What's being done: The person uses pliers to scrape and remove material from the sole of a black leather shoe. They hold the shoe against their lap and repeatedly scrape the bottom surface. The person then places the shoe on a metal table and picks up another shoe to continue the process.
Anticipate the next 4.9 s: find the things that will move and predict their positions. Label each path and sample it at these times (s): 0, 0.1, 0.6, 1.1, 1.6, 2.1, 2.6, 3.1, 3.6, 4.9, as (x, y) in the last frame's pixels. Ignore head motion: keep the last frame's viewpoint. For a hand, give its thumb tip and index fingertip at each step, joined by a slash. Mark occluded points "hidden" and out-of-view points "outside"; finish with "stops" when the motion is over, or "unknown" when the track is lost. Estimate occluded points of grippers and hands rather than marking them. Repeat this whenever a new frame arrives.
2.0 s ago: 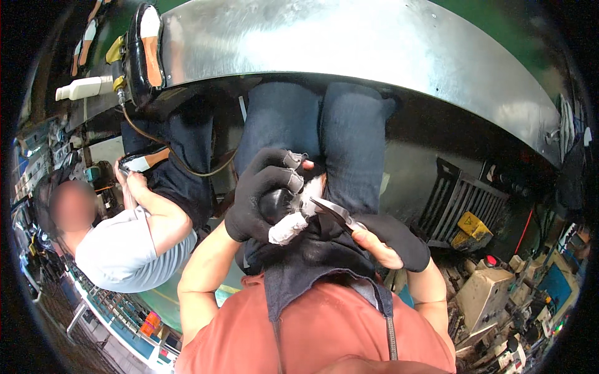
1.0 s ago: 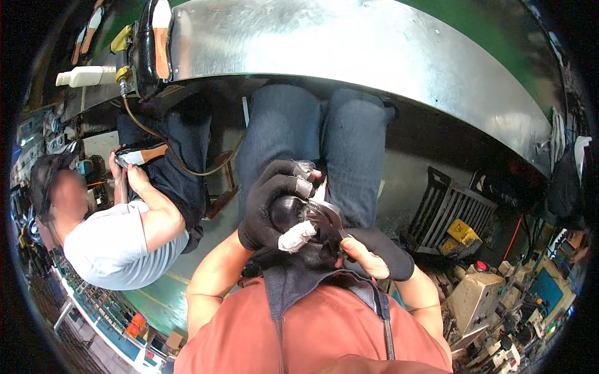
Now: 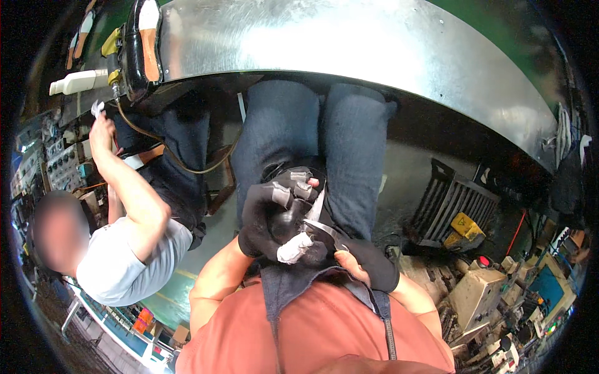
black leather lace-up shoe: (293, 215) (294, 215) (296, 217) (303, 205) (297, 204) (296, 206) (297, 213) (298, 217) (297, 229) (296, 223)
metal lasting pliers: (339, 243) (339, 243) (338, 244) (352, 235) (343, 232) (339, 242) (347, 242) (349, 246) (353, 258) (358, 254)
left hand: (292, 229)/(296, 195) (282, 211)/(300, 193) (307, 245)/(305, 211) (305, 235)/(301, 219) (294, 230)/(269, 211) (302, 234)/(277, 212) (315, 252)/(283, 219) (314, 256)/(283, 216) (326, 261)/(296, 221) (315, 257)/(283, 218)
right hand: (336, 255)/(339, 259) (338, 257)/(338, 260) (341, 254)/(331, 263) (354, 245)/(343, 255) (342, 245)/(331, 250) (342, 249)/(326, 255) (347, 253)/(344, 261) (352, 255)/(346, 262) (354, 265)/(359, 276) (348, 261)/(343, 264)

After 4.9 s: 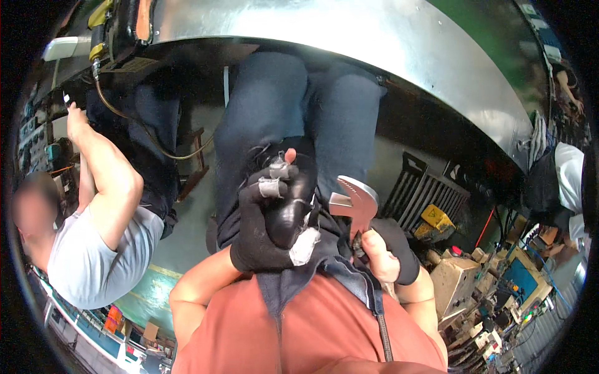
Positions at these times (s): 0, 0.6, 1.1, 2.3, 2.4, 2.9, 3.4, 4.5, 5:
black leather lace-up shoe: (294, 198) (285, 192) (281, 191) (287, 190) (288, 191) (297, 192) (296, 194) (297, 180) (304, 193)
metal lasting pliers: (358, 232) (344, 234) (351, 233) (338, 222) (336, 224) (319, 240) (315, 236) (326, 215) (322, 228)
left hand: (311, 237)/(282, 191) (305, 234)/(271, 189) (294, 243)/(256, 193) (289, 211)/(272, 204) (287, 210)/(269, 200) (304, 231)/(280, 217) (292, 224)/(285, 200) (283, 210)/(279, 190) (295, 225)/(290, 201)
right hand: (350, 239)/(342, 244) (335, 242)/(337, 253) (353, 234)/(338, 253) (328, 234)/(342, 225) (327, 235)/(341, 227) (315, 249)/(297, 237) (312, 247)/(300, 235) (328, 229)/(330, 219) (324, 238)/(323, 239)

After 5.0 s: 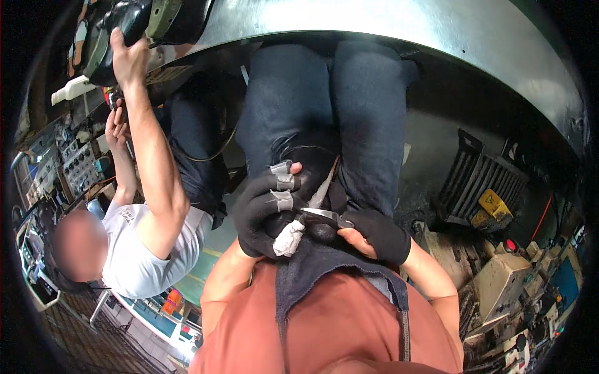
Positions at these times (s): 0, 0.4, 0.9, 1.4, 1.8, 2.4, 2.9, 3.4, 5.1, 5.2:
black leather lace-up shoe: (307, 189) (311, 189) (319, 195) (360, 221) (371, 225) (320, 191) (309, 181) (324, 196) (319, 205) (319, 205)
metal lasting pliers: (342, 223) (339, 237) (340, 246) (382, 245) (384, 254) (351, 236) (342, 238) (366, 232) (354, 237) (353, 237)
left hand: (300, 222)/(289, 199) (304, 224)/(288, 190) (284, 213)/(290, 193) (350, 254)/(352, 225) (366, 249)/(362, 223) (314, 220)/(307, 191) (307, 211)/(297, 181) (320, 240)/(317, 192) (323, 246)/(325, 197) (323, 246)/(326, 197)
right hand: (340, 234)/(344, 234) (337, 249)/(332, 239) (339, 255)/(338, 248) (384, 260)/(372, 255) (388, 261)/(373, 270) (353, 237)/(333, 255) (345, 240)/(344, 265) (363, 246)/(377, 241) (355, 246)/(342, 248) (354, 246)/(341, 247)

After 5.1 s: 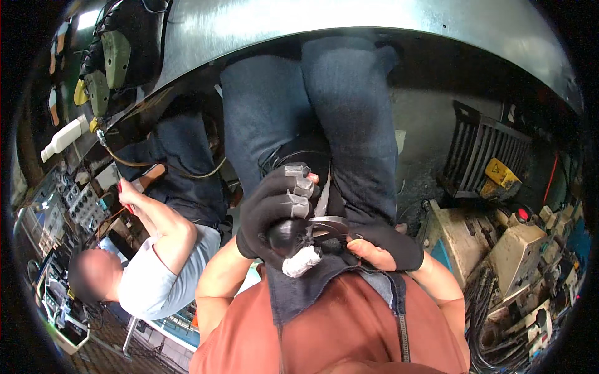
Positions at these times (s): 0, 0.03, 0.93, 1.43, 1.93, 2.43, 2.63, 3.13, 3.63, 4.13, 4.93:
black leather lace-up shoe: (301, 213) (301, 213) (299, 204) (275, 208) (254, 217) (267, 213) (274, 213) (265, 191) (251, 205) (230, 205) (227, 173)
metal lasting pliers: (348, 236) (348, 236) (352, 181) (277, 183) (262, 187) (276, 180) (278, 189) (322, 186) (271, 181) (239, 181) (269, 156)
left hand: (312, 251)/(304, 205) (312, 251)/(305, 206) (302, 256)/(293, 229) (278, 252)/(265, 228) (276, 244)/(233, 219) (298, 240)/(255, 222) (302, 244)/(256, 224) (292, 257)/(272, 227) (265, 240)/(229, 207) (216, 239)/(194, 200) (227, 194)/(190, 159)
right hand: (349, 245)/(339, 248) (348, 245)/(338, 246) (321, 226)/(333, 206) (274, 235)/(275, 188) (269, 239)/(256, 192) (289, 240)/(260, 187) (290, 238)/(264, 201) (306, 239)/(300, 192) (269, 232)/(254, 179) (236, 231)/(231, 181) (259, 193)/(278, 183)

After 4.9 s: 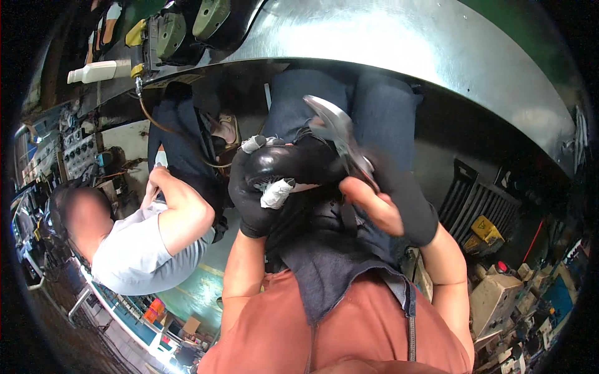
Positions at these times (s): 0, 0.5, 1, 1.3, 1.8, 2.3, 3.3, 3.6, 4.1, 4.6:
black leather lace-up shoe: (295, 164) (305, 154) (309, 145) (306, 146) (305, 155) (321, 186) (300, 164) (300, 152) (292, 149) (297, 154)
metal lasting pliers: (354, 159) (353, 168) (362, 160) (351, 169) (390, 151) (394, 198) (341, 214) (335, 193) (318, 192) (438, 51)
left hand: (291, 182)/(257, 138) (306, 153)/(282, 114) (319, 154)/(292, 107) (319, 158)/(293, 109) (320, 169)/(292, 123) (331, 225)/(310, 180) (282, 183)/(256, 136) (275, 165)/(252, 118) (261, 152)/(244, 113) (277, 161)/(254, 117)
right hand: (340, 187)/(349, 184) (352, 182)/(363, 185) (357, 170)/(364, 180) (353, 175)/(365, 184) (388, 165)/(399, 187) (391, 207)/(391, 222) (327, 221)/(330, 220) (325, 193)/(329, 204) (308, 196)/(315, 198) (428, 53)/(443, 59)

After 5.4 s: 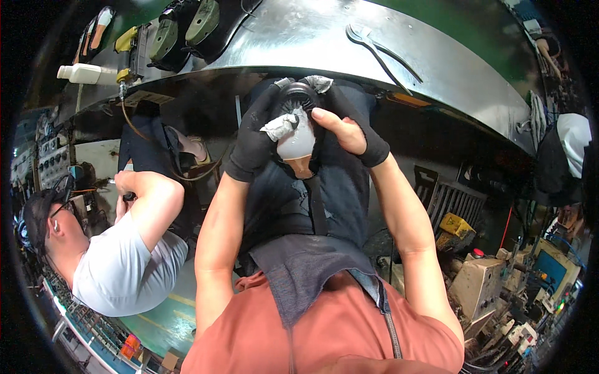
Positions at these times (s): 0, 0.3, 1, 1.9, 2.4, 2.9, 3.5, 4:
black leather lace-up shoe: (298, 133) (297, 132) (268, 135) (252, 143) (256, 143) (262, 144) (262, 141) (271, 130)
left hand: (293, 121)/(286, 85) (293, 122)/(290, 87) (248, 120)/(255, 102) (235, 133)/(245, 122) (261, 129)/(262, 120) (267, 128)/(268, 122) (245, 132)/(255, 120) (258, 127)/(265, 117)
right hand: (314, 111)/(303, 92) (309, 114)/(306, 91) (270, 137)/(273, 96) (252, 151)/(251, 107) (254, 134)/(252, 111) (258, 131)/(260, 105) (268, 150)/(269, 105) (274, 136)/(291, 90)

